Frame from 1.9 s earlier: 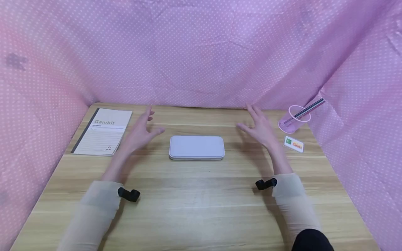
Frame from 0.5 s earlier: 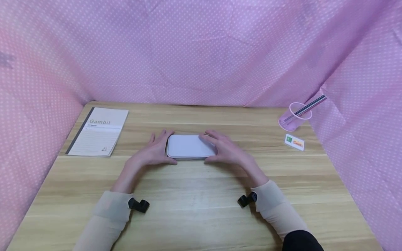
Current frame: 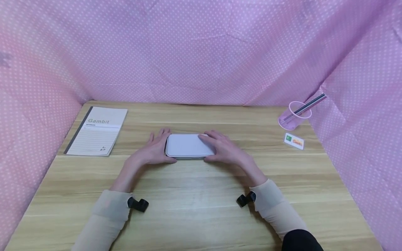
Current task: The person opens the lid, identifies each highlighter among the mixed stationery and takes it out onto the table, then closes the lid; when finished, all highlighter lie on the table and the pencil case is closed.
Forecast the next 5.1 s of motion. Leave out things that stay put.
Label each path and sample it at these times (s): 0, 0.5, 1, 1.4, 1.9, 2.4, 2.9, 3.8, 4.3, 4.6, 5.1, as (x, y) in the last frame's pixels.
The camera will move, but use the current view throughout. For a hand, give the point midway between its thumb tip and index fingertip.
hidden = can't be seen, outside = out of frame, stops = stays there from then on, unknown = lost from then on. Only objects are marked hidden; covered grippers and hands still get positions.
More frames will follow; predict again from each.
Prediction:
right hand: (200, 148) (200, 148) (199, 148) (199, 148) (199, 148) (199, 148) (199, 148) (200, 148) (201, 143) (203, 134) (210, 114)

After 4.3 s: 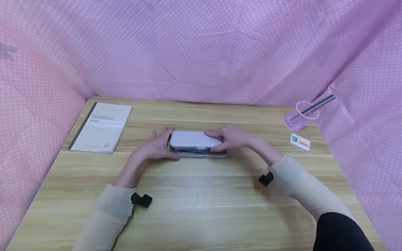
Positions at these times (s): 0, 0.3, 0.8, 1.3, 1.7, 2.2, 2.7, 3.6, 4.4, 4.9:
right hand: (206, 142) (209, 133) (215, 113) (219, 109) (219, 109) (229, 108) (217, 128) (210, 145) stops

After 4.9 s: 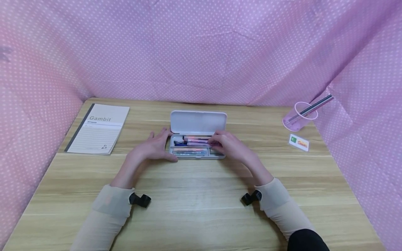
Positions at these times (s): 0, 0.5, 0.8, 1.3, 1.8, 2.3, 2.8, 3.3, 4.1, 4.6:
purple-pink highlighter: (203, 144) (203, 144) (203, 144) (203, 144) (203, 144) (204, 144) (204, 144) (205, 144) (243, 133) (247, 131)
right hand: (209, 146) (208, 146) (209, 146) (209, 146) (208, 146) (208, 146) (209, 145) (210, 145) (247, 134) (251, 131)

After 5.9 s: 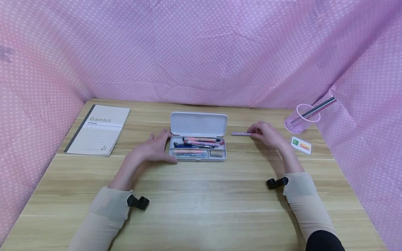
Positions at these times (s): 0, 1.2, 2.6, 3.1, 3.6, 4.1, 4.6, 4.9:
right hand: (249, 134) (249, 126) (208, 144) stops

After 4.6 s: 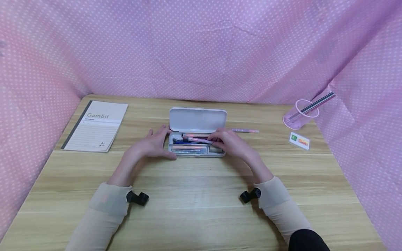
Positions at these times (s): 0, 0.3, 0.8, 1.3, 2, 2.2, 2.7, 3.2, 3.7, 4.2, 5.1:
pink highlighter: (203, 141) (204, 142) (204, 142) (225, 134) (245, 134) (245, 134) (245, 135) (245, 136) stops
right hand: (208, 143) (209, 143) (209, 143) (231, 135) (251, 134) stops

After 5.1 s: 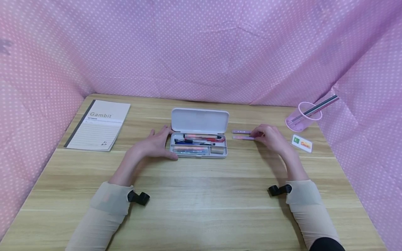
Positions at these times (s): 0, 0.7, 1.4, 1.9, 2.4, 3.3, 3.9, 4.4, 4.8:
peach-orange highlighter: (200, 136) (200, 136) (200, 136) (200, 136) (200, 137) (200, 137) (201, 137) (227, 137) (245, 140)
right hand: (253, 137) (253, 136) (219, 132) (208, 137) (208, 139) (208, 139) (211, 138) (235, 139) (253, 141)

